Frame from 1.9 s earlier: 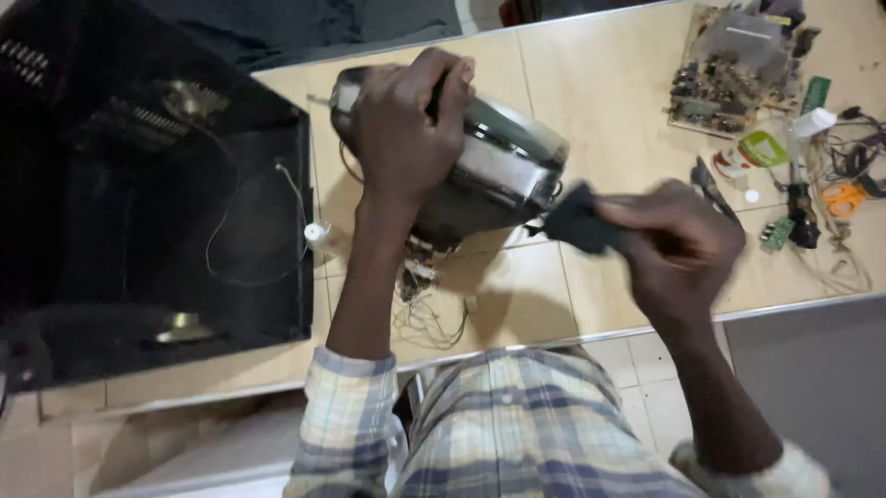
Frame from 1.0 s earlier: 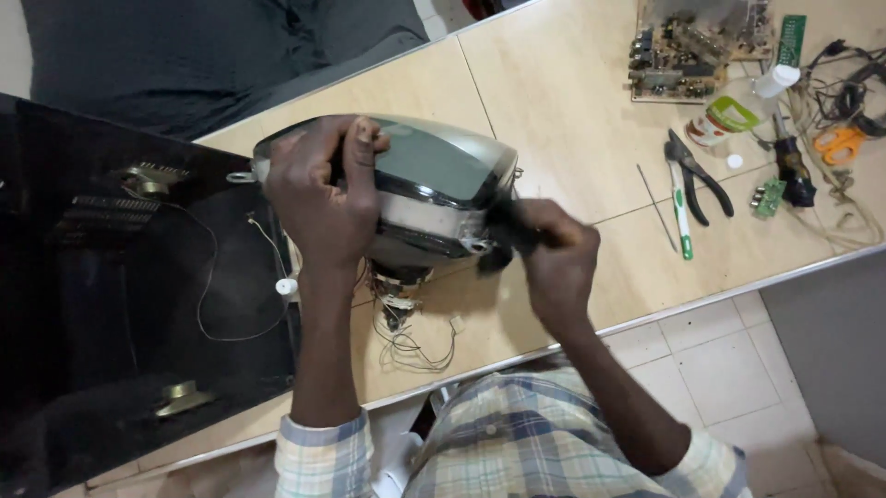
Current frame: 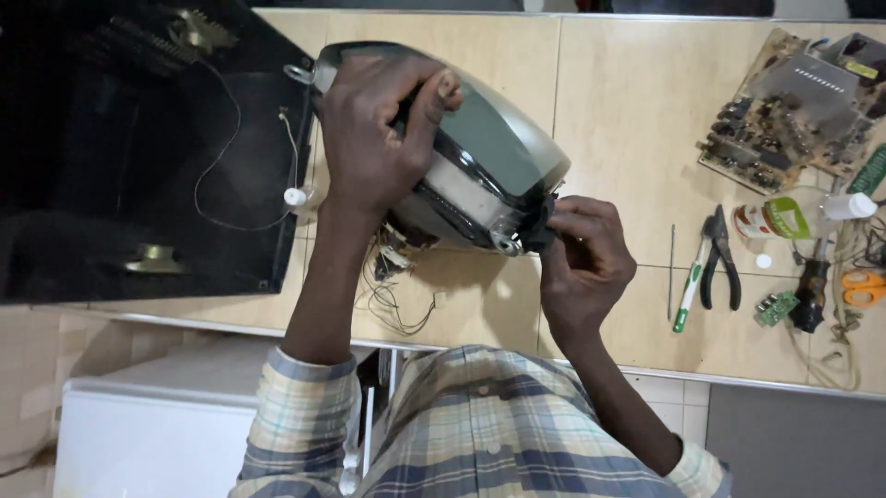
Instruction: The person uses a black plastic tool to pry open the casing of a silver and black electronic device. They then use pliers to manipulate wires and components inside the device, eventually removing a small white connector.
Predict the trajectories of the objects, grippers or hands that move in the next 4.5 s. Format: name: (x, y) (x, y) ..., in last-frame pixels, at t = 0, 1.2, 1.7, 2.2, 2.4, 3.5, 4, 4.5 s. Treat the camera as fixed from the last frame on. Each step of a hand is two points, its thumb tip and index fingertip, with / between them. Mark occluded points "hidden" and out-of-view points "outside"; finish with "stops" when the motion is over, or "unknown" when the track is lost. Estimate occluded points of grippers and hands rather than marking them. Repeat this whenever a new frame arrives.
CRT picture tube: (446, 152) (451, 154) (441, 145) (436, 142) (436, 142) (435, 146) (445, 134) (467, 122)
small black cloth: (537, 225) (543, 228) (545, 225) (545, 222) (545, 222) (532, 224) (552, 135) (547, 162)
right hand: (543, 221)/(547, 220) (547, 218)/(550, 217) (549, 217)/(555, 215) (546, 216)/(554, 212) (546, 217)/(554, 212) (550, 235)/(549, 219) (592, 161)/(558, 126) (555, 221)/(551, 161)

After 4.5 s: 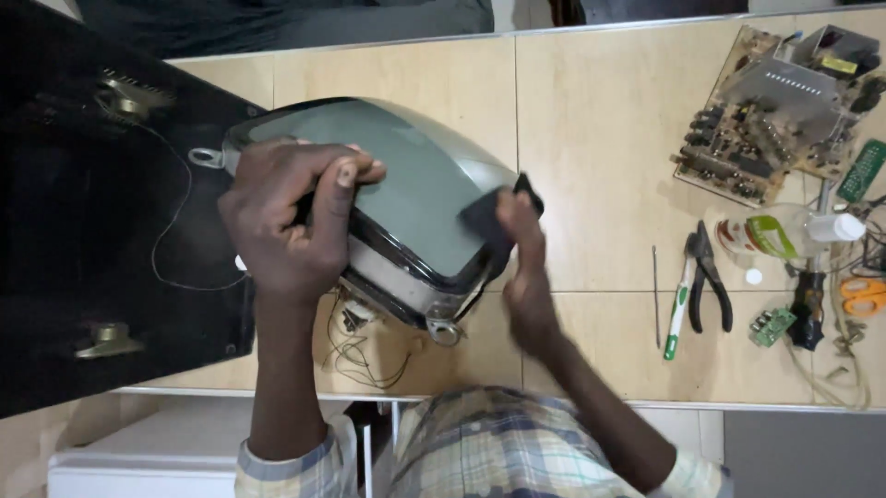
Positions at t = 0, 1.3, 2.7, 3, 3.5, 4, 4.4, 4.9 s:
CRT picture tube: (381, 210) (408, 212) (400, 216) (402, 216) (405, 216) (401, 218) (400, 218) (391, 219)
small black cloth: (496, 216) (521, 245) (505, 236) (526, 267) (522, 229) (521, 237) (513, 238) (522, 232)
right hand: (508, 282)/(503, 211) (505, 242)/(521, 248) (527, 269)/(497, 259) (549, 237)/(556, 236) (506, 239)/(525, 221) (521, 257)/(508, 248) (501, 270)/(486, 267) (553, 267)/(531, 233)

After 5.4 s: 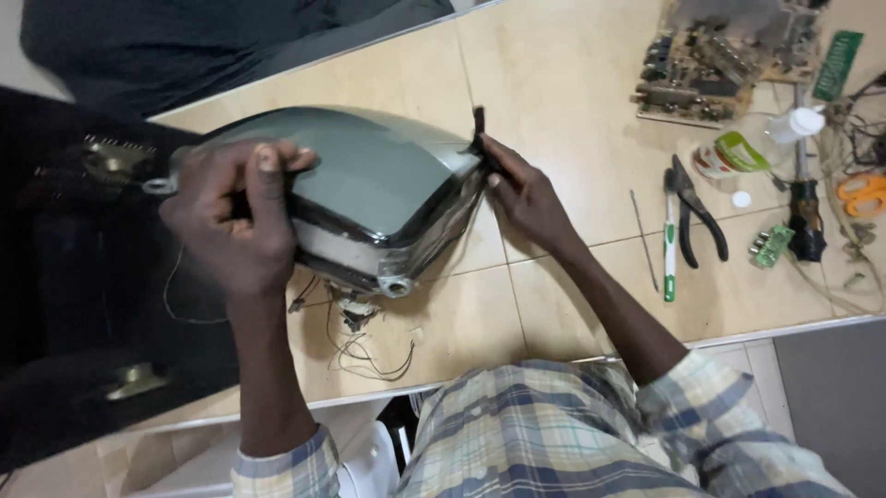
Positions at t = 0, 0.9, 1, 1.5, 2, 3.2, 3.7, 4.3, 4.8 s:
CRT picture tube: (339, 196) (338, 196) (337, 199) (337, 204) (341, 198) (325, 198) (314, 212) (319, 210) (321, 215)
small black cloth: (480, 138) (527, 197) (567, 168) (432, 257) (464, 238) (469, 211) (480, 221) (440, 264) (442, 276)
left hand: (264, 143)/(294, 148) (261, 141)/(296, 150) (262, 139)/(292, 147) (259, 145)/(290, 150) (256, 140)/(290, 146) (252, 143)/(289, 148) (240, 163)/(284, 165) (245, 168)/(286, 164) (253, 168)/(284, 157)
right hand: (489, 175)/(481, 138) (547, 182)/(553, 157) (603, 161)/(601, 140) (423, 285)/(428, 270) (453, 240)/(463, 222) (486, 206)/(478, 205) (476, 219)/(469, 216) (425, 285)/(479, 263) (461, 285)/(493, 263)

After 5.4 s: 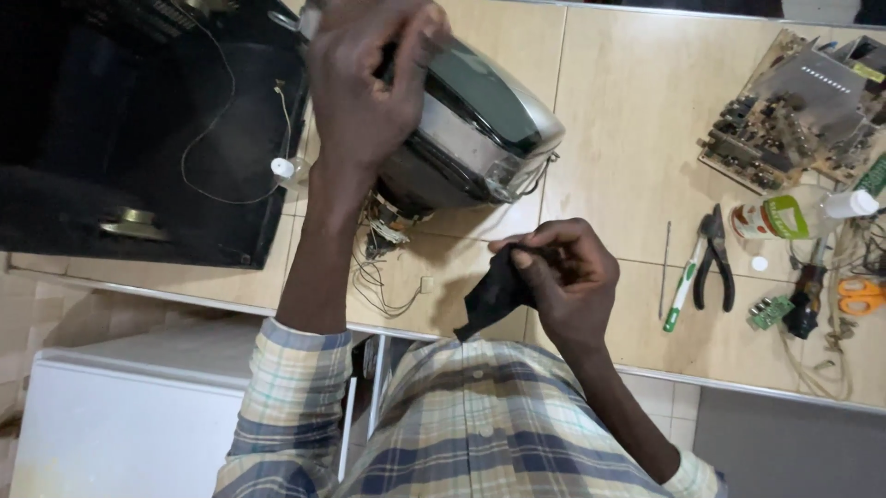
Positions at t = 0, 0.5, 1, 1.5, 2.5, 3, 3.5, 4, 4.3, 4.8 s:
small black cloth: (496, 290) (481, 284) (498, 208) (495, 209) (477, 197) (476, 193) (447, 189) (489, 219) (487, 210) (374, 76)
left hand: (428, 19)/(445, 30) (479, 263)/(470, 249) (470, 192)/(469, 202) (469, 201)/(479, 191) (488, 206)/(473, 182) (458, 196)/(468, 178) (430, 178)/(442, 167) (485, 194)/(446, 169) (484, 199)/(465, 177) (373, 59)/(337, 74)
right hand: (518, 250)/(529, 246) (503, 254)/(518, 237) (544, 169)/(540, 158) (502, 204)/(518, 193) (507, 194)/(514, 191) (506, 198)/(513, 194) (501, 200)/(513, 194) (504, 194)/(517, 193) (506, 199)/(517, 193) (502, 202)/(514, 195)

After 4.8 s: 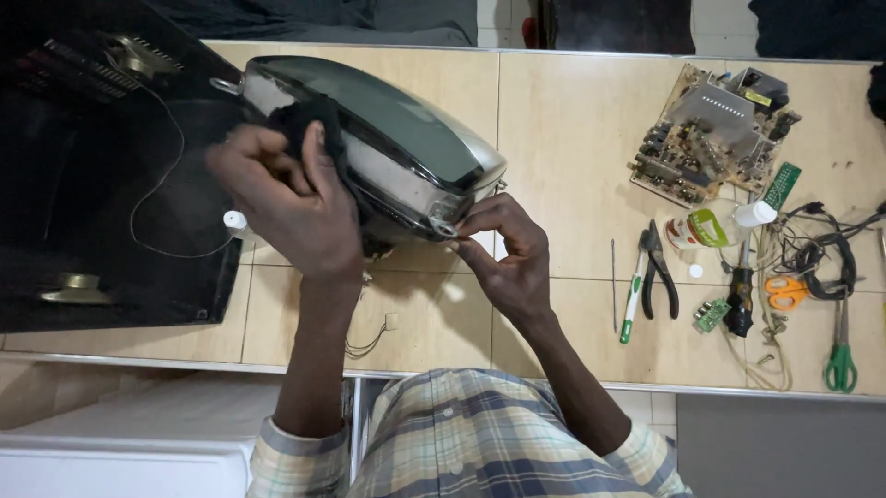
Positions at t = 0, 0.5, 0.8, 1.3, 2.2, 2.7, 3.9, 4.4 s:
CRT picture tube: (371, 147) (374, 144) (374, 150) (376, 154) (361, 155) (364, 148) (356, 151) (334, 148)
small black cloth: (313, 136) (333, 148) (335, 147) (334, 147) (236, 76) (197, 74) (206, 98) (234, 193)
left hand: (310, 121)/(277, 136) (371, 232)/(384, 201) (386, 204)/(378, 197) (365, 215)/(373, 196) (236, 122)/(252, 113) (225, 126)/(229, 78) (213, 91)/(228, 67) (217, 172)/(236, 183)
right hand: (448, 239)/(458, 232) (451, 240)/(459, 232) (452, 241)/(460, 233) (457, 244)/(460, 237) (435, 243)/(448, 236) (435, 240)/(446, 234) (434, 245)/(451, 231) (419, 234)/(448, 179)

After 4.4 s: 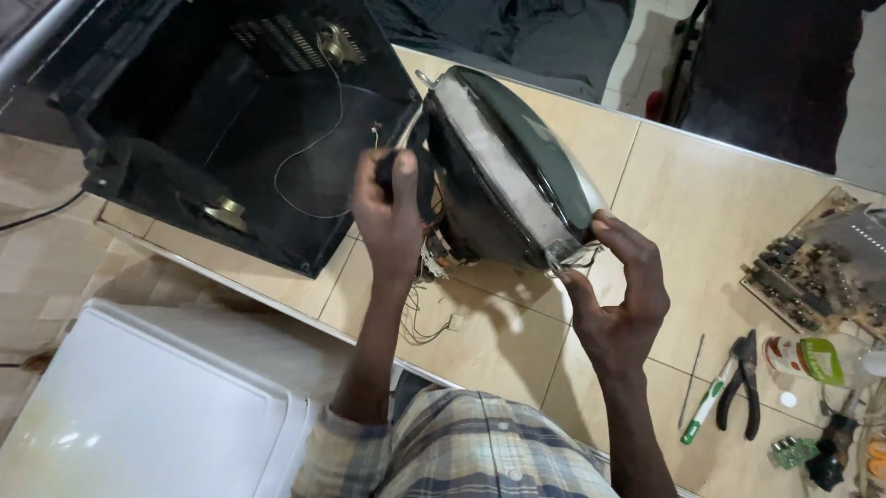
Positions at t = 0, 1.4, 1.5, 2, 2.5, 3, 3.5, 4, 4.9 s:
CRT picture tube: (509, 169) (515, 165) (518, 164) (550, 174) (556, 174) (528, 161) (519, 164) stops
small black cloth: (407, 180) (510, 253) (509, 250) (522, 283) (530, 288) (527, 280) (507, 253) stops
black-handled needle-nose pliers: (743, 379) (743, 379) (743, 379) (743, 379) (743, 379) (760, 382) (645, 363) (620, 335) (626, 333)
left hand: (405, 159)/(409, 171) (560, 272)/(568, 261) (563, 273)/(566, 263) (564, 269)/(557, 260) (567, 275)/(558, 265) (567, 270)/(555, 256) (556, 274)/(561, 259) (559, 274)/(568, 260) (564, 276)/(567, 260)
right hand: (558, 266)/(600, 226) (590, 262)/(582, 276) (636, 272)/(625, 281) outside (830, 441)/(820, 430) (765, 412)/(758, 394) (669, 395)/(640, 333) (645, 369)/(606, 300) (647, 367)/(610, 295)

